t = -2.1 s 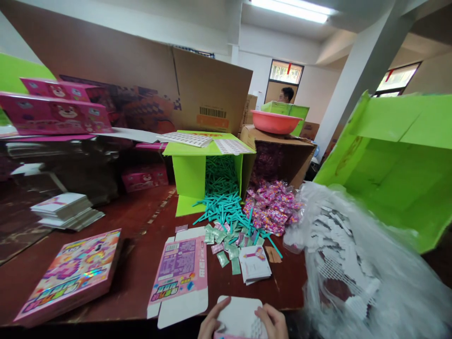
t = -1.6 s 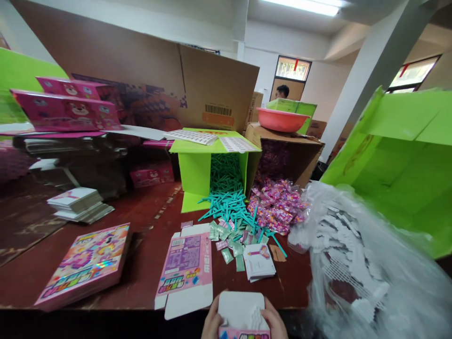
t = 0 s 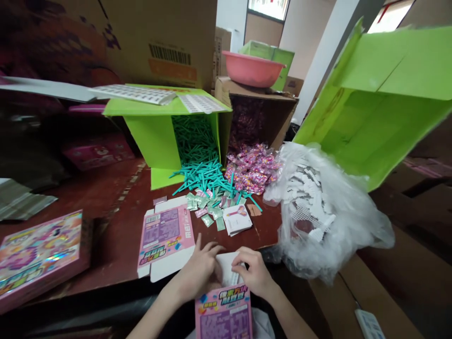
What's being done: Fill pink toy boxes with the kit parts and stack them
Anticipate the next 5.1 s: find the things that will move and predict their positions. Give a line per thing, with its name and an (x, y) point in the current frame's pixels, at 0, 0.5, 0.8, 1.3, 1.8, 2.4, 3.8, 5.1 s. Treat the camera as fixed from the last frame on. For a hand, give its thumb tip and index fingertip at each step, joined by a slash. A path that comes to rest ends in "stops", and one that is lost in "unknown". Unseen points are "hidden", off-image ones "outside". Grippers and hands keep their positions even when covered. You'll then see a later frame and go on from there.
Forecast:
pink toy box: (224, 306) (224, 316) (223, 314) (222, 313) (223, 315) (222, 310) (224, 312) (216, 309)
left hand: (218, 286)/(221, 286) (221, 277)/(221, 281) (225, 277)/(226, 280) (221, 266)/(222, 271) (218, 256)/(220, 261) (221, 271)/(219, 273) (213, 257)/(212, 264) (213, 256)/(215, 263)
right hand: (234, 266)/(234, 271) (235, 273)/(242, 281) (235, 265)/(240, 276) (231, 262)/(242, 277) (237, 273)/(236, 270) (231, 265)/(231, 267) (234, 270)/(244, 272) unknown

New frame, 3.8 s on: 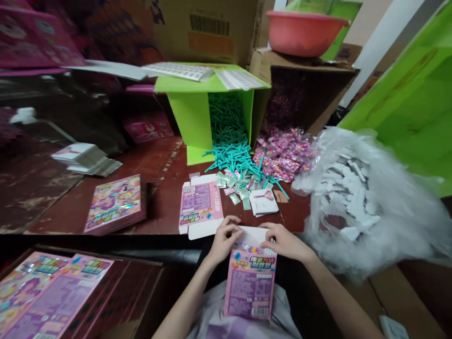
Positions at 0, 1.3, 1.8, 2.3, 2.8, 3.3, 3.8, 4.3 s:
pink toy box: (251, 277) (242, 273) stops
clear bag of colorful blocks: hidden hidden hidden (245, 251) (246, 248) (242, 247) (237, 227) (227, 239)
left hand: (242, 230)/(241, 236) (241, 230)/(242, 236) (239, 233)/(238, 237) (238, 236)/(236, 242) (236, 242)/(238, 243) (219, 238)/(222, 243) (216, 222)/(220, 227) unknown

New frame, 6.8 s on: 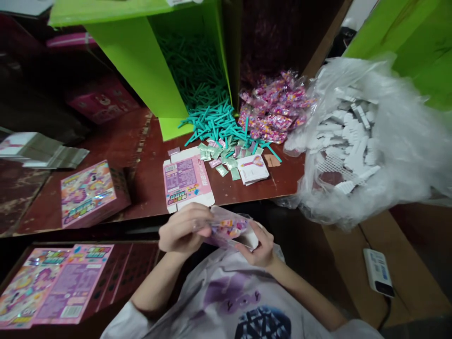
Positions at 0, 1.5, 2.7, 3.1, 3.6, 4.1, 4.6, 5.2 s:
pink toy box: (232, 235) (220, 245) (216, 255) (99, 221) (65, 198) stops
pink toy box: (187, 180) (187, 180) (187, 180) (187, 180) (181, 186) (177, 191) (178, 200) (179, 207)
right hand: (238, 244)/(250, 221) (226, 216)/(228, 193) (225, 221)/(226, 221) (215, 197)/(211, 191) (202, 186)/(204, 174) (194, 182)/(198, 177) (196, 197)/(206, 185) (198, 204)/(213, 191)

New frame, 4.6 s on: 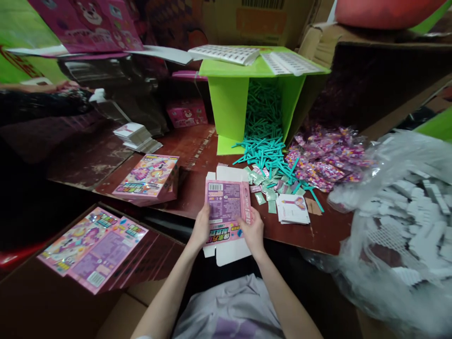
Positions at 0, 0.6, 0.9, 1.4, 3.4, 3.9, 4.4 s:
pink toy box: (227, 214) (228, 221) (224, 217) (241, 262) (268, 265) stops
white instruction leaflet: (292, 208) (292, 208) (292, 208) (292, 208) (294, 205) (271, 231) hidden
left hand: (208, 202)/(220, 201) (222, 216)/(223, 214) (205, 217)/(214, 215) (236, 238)/(228, 215) (292, 317)/(287, 316) (310, 338)/(300, 322) (277, 180)/(279, 171)
right hand: (237, 215)/(246, 206) (238, 223)/(253, 214) (237, 225)/(243, 217) (255, 239)/(260, 224) (309, 209)/(310, 207) (276, 228)/(277, 223) (354, 236)/(352, 227)

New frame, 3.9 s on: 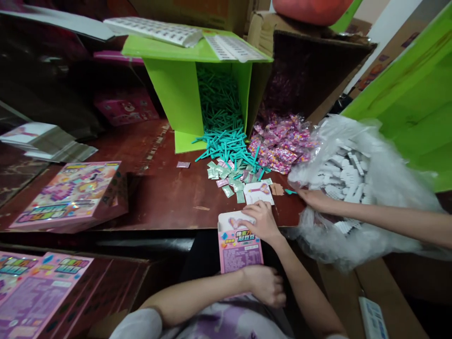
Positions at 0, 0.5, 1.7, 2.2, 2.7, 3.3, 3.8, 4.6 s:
clear bag of colorful blocks: hidden hidden hidden hidden (285, 151) (301, 175) (295, 189) (182, 224)
white studded plastic plate: hidden hidden (304, 177) (279, 176) (289, 173) (309, 201) (312, 216) (243, 203)
teal T-shaped tool: hidden hidden hidden hidden hidden (231, 199) (199, 198) (199, 198)
left hand: (282, 304)/(273, 294) (241, 173)/(242, 163) (224, 179)/(223, 177) (218, 169)/(218, 172) (216, 173)/(217, 174) (217, 201)/(219, 203) (243, 206)/(239, 205) (192, 226)/(187, 224)
right hand: (243, 219)/(243, 214) (305, 208)/(304, 202) (302, 154)/(296, 155) (270, 160)/(275, 161) (286, 151)/(285, 154) (314, 176)/(313, 178) (313, 185)/(312, 188) (252, 189)/(250, 184)

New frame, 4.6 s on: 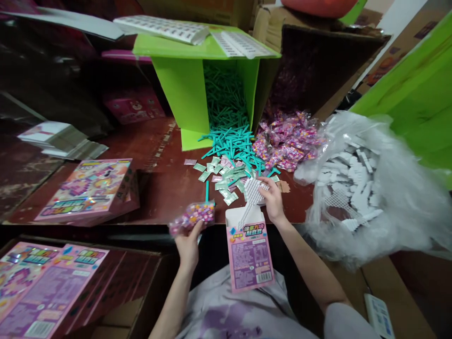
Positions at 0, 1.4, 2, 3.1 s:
pink toy box: (249, 250) (249, 250) (251, 256) (238, 279)
clear bag of colorful blocks: (192, 218) (200, 210) (238, 217) hidden
white studded plastic plate: (251, 199) (255, 201) (260, 216) hidden
left hand: (202, 221)/(196, 219) (201, 216)/(195, 211) (232, 216)/(231, 210) (226, 238)/(222, 224)
right hand: (260, 185)/(258, 180) (262, 197)/(254, 193) (269, 220)/(267, 213) (255, 245)/(251, 224)

